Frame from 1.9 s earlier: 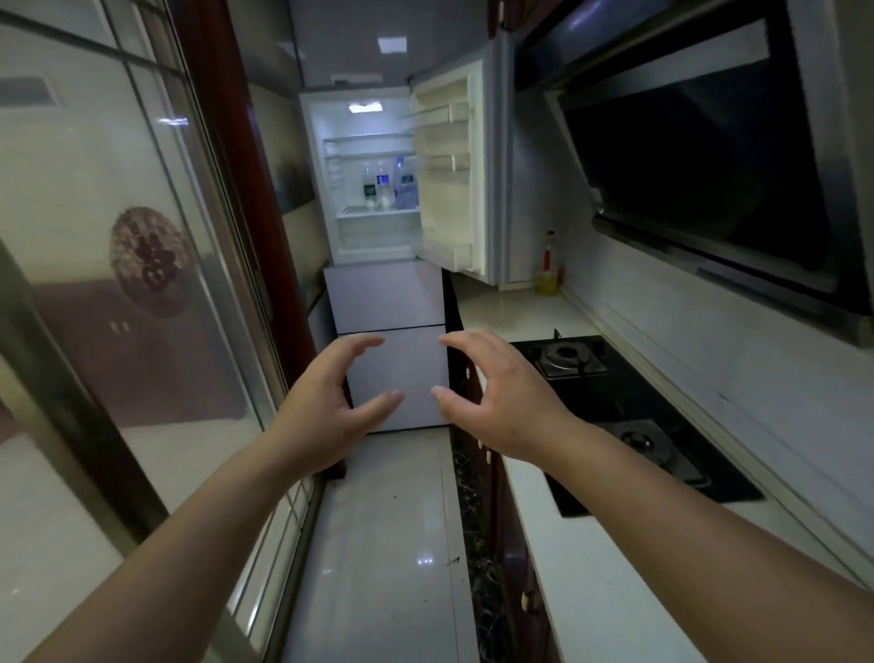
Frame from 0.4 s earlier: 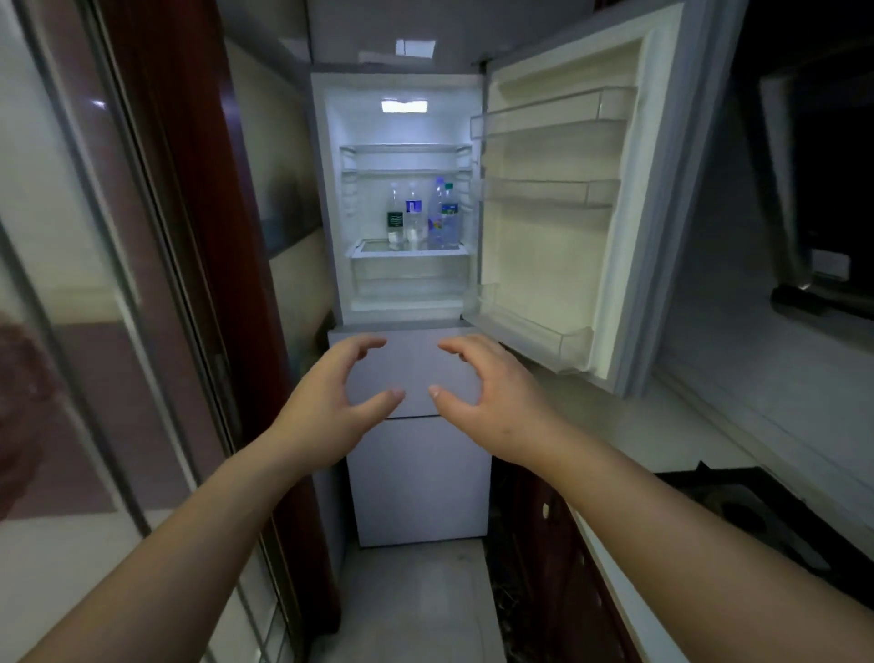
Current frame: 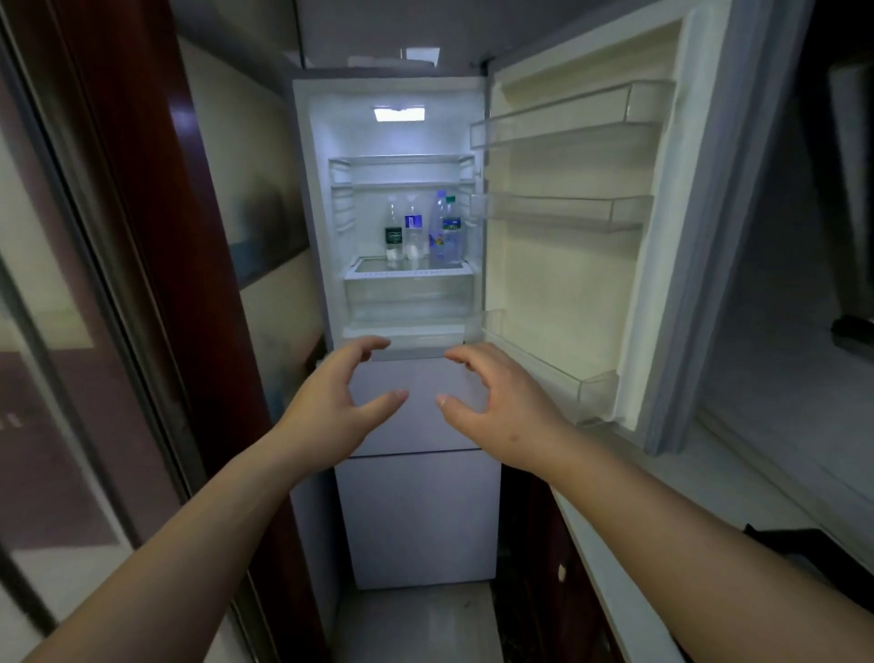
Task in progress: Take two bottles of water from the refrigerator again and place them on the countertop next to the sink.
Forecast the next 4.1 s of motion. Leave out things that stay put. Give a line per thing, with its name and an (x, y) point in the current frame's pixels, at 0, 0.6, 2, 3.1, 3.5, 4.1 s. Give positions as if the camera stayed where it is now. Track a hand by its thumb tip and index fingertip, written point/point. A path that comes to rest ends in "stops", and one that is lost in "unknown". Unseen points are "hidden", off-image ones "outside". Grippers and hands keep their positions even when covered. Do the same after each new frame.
left hand: (404, 390)/(387, 337) (375, 303)/(370, 278) (397, 239)/(392, 233) (405, 240)/(390, 231) stops
right hand: (437, 395)/(442, 352) (391, 306)/(398, 284) (409, 245)/(418, 234) (402, 239)/(414, 227) stops

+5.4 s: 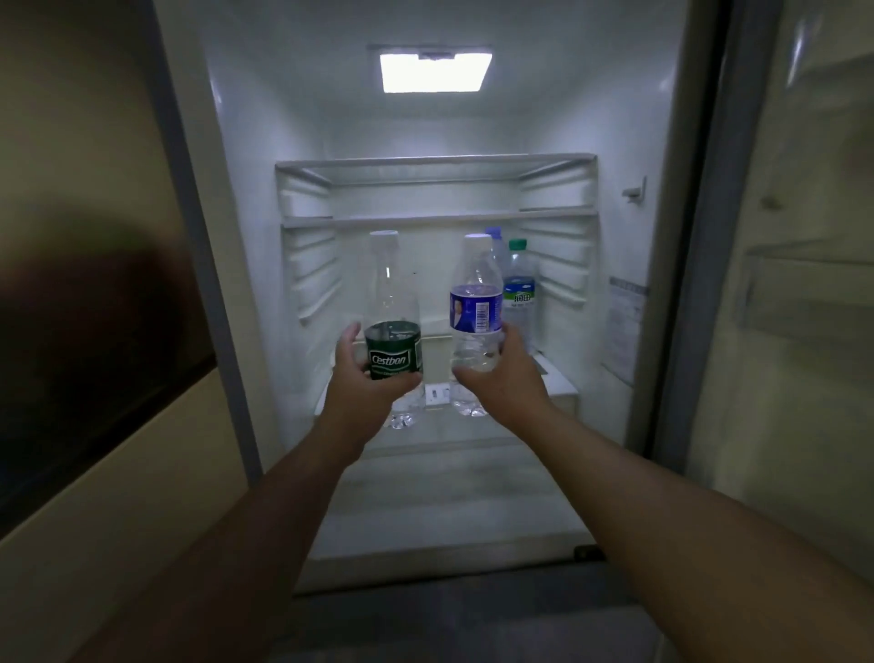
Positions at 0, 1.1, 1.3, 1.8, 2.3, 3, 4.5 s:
small water bottle with dark green label and white cap: (392, 331) (535, 473) (685, 536) hidden hidden hidden hidden
small water bottle with blue label and white cap: (475, 324) (707, 461) outside hidden hidden hidden hidden
left hand: (418, 383)/(368, 326) (563, 607)/(517, 477) outside/(651, 527) unknown
right hand: (453, 370)/(483, 325) (627, 548)/(710, 443) outside unknown

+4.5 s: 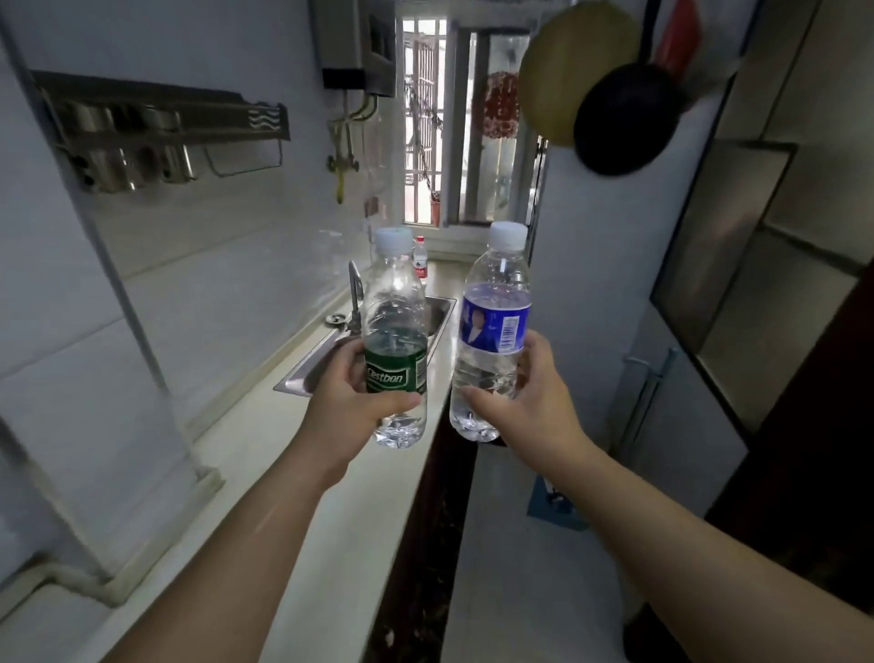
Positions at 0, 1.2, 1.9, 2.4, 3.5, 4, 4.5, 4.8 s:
small water bottle with dark green label and white cap: (395, 339) (491, 235) (456, 207) (439, 214) (416, 265) stops
small water bottle with blue label and white cap: (492, 332) (542, 234) (496, 202) (468, 211) (439, 256) (435, 261) stops
left hand: (417, 405)/(387, 348) (504, 260)/(488, 240) (467, 226)/(455, 211) (454, 226)/(440, 215) (429, 271)/(414, 266) (425, 273)/(411, 266) (428, 270)/(410, 266) (426, 261)/(411, 261)
right hand: (461, 390)/(501, 327) (530, 258)/(546, 234) (488, 220)/(499, 203) (464, 222)/(467, 215) (438, 267)/(441, 258) (433, 273)/(438, 262) (437, 272)/(439, 264) (442, 262)/(444, 258)

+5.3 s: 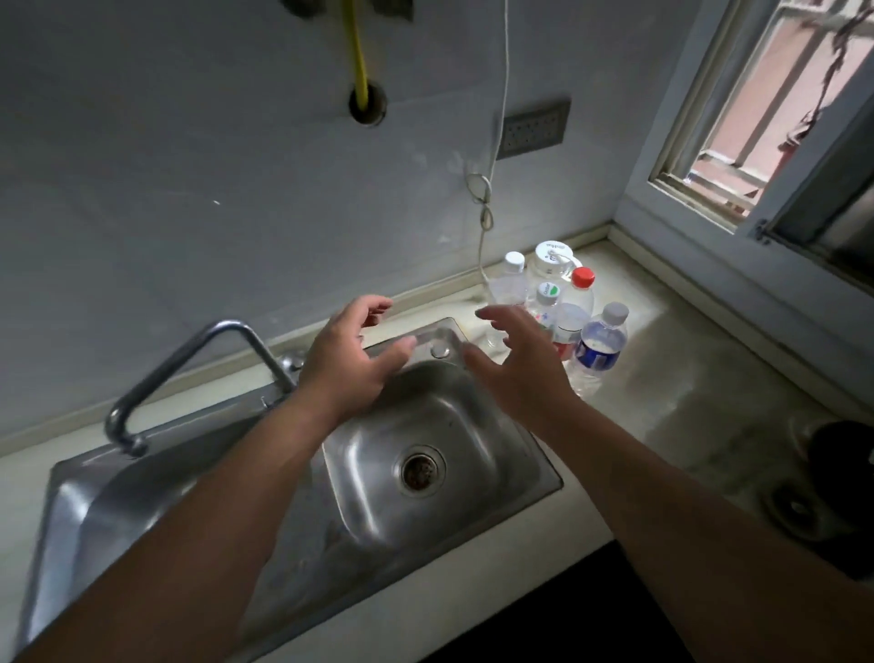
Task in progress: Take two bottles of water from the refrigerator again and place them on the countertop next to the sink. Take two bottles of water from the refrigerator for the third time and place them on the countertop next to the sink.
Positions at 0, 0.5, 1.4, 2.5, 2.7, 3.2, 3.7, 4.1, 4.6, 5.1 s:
left hand: (412, 339)/(395, 307) outside unknown
right hand: (458, 345)/(474, 313) outside unknown

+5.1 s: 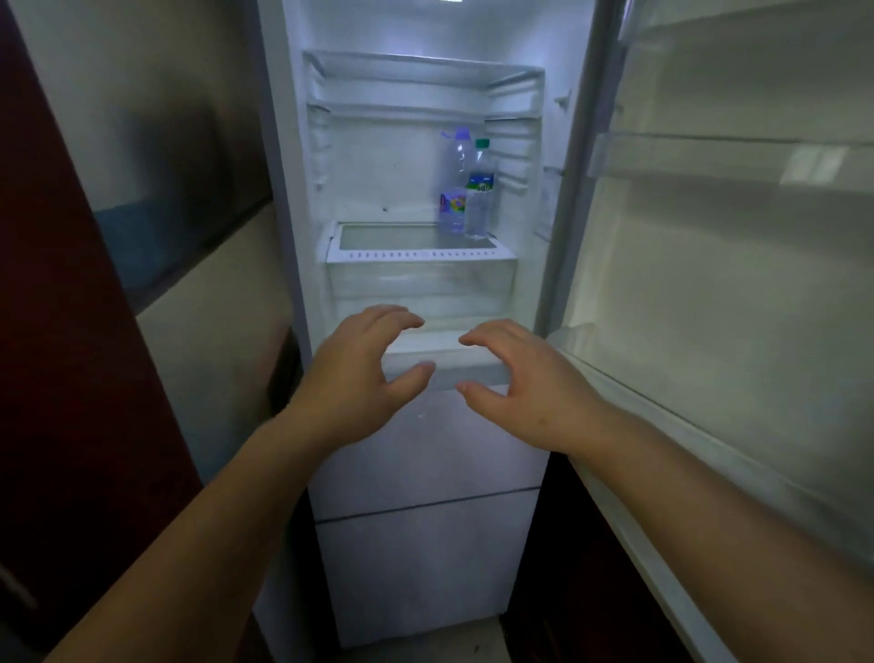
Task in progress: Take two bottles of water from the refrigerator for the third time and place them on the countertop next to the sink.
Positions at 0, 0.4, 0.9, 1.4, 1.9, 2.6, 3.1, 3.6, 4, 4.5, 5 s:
large water bottle with purple cap and handle: (456, 183) (456, 183) (456, 183) (456, 183) (456, 183) (457, 179) (457, 179) (452, 183) (448, 185) (443, 188) (435, 190)
left hand: (432, 363)/(419, 323) (419, 292)/(413, 262) (434, 249)/(429, 226) (437, 225)/(431, 209) (449, 203)/(432, 194) (467, 211)/(444, 193) (471, 206)/(454, 197) (466, 213)/(445, 200) (461, 220)/(440, 204) (454, 229)/(429, 207) (447, 239)/(420, 211)
right hand: (457, 382)/(458, 339) (439, 300)/(446, 269) (453, 245)/(457, 222) (456, 223)/(465, 207) (458, 211)/(478, 202) (459, 215)/(486, 201) (463, 215)/(485, 202) (462, 221)/(482, 206) (461, 216)/(483, 209) (464, 225)/(491, 206) (468, 235)/(496, 212)

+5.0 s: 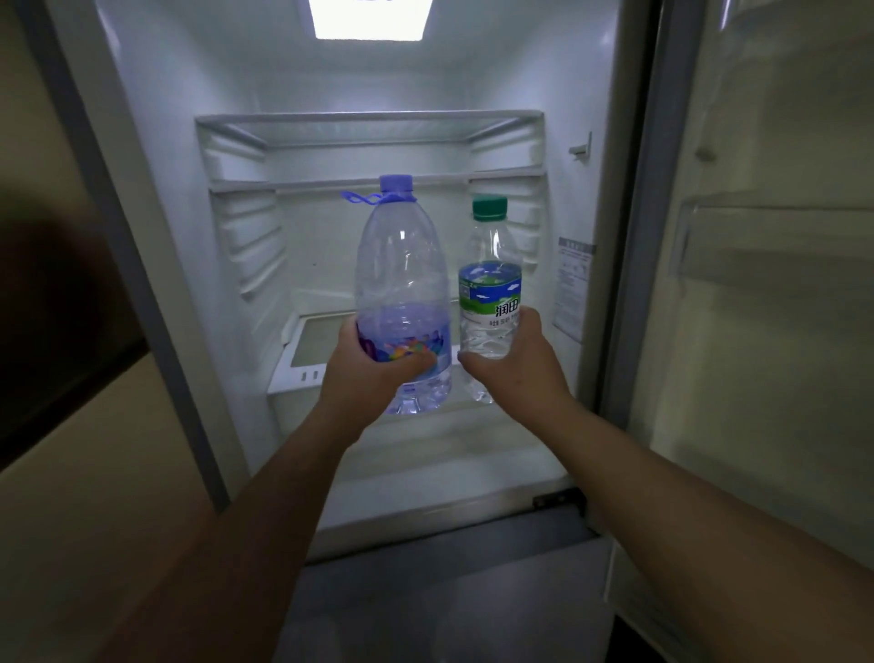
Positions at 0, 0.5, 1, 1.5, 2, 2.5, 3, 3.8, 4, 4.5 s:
large water bottle with purple cap and handle: (403, 295) (389, 325) (413, 379) (733, 522) hidden hidden hidden hidden hidden hidden
small water bottle with green cap and blue-green label: (489, 298) (506, 321) (580, 408) outside hidden hidden hidden hidden hidden hidden
left hand: (428, 363)/(385, 321) (426, 411)/(374, 352) (463, 513)/(400, 422) outside/(665, 582) unknown
right hand: (460, 354)/(498, 315) (476, 388)/(512, 343) (531, 499)/(587, 430) outside unknown

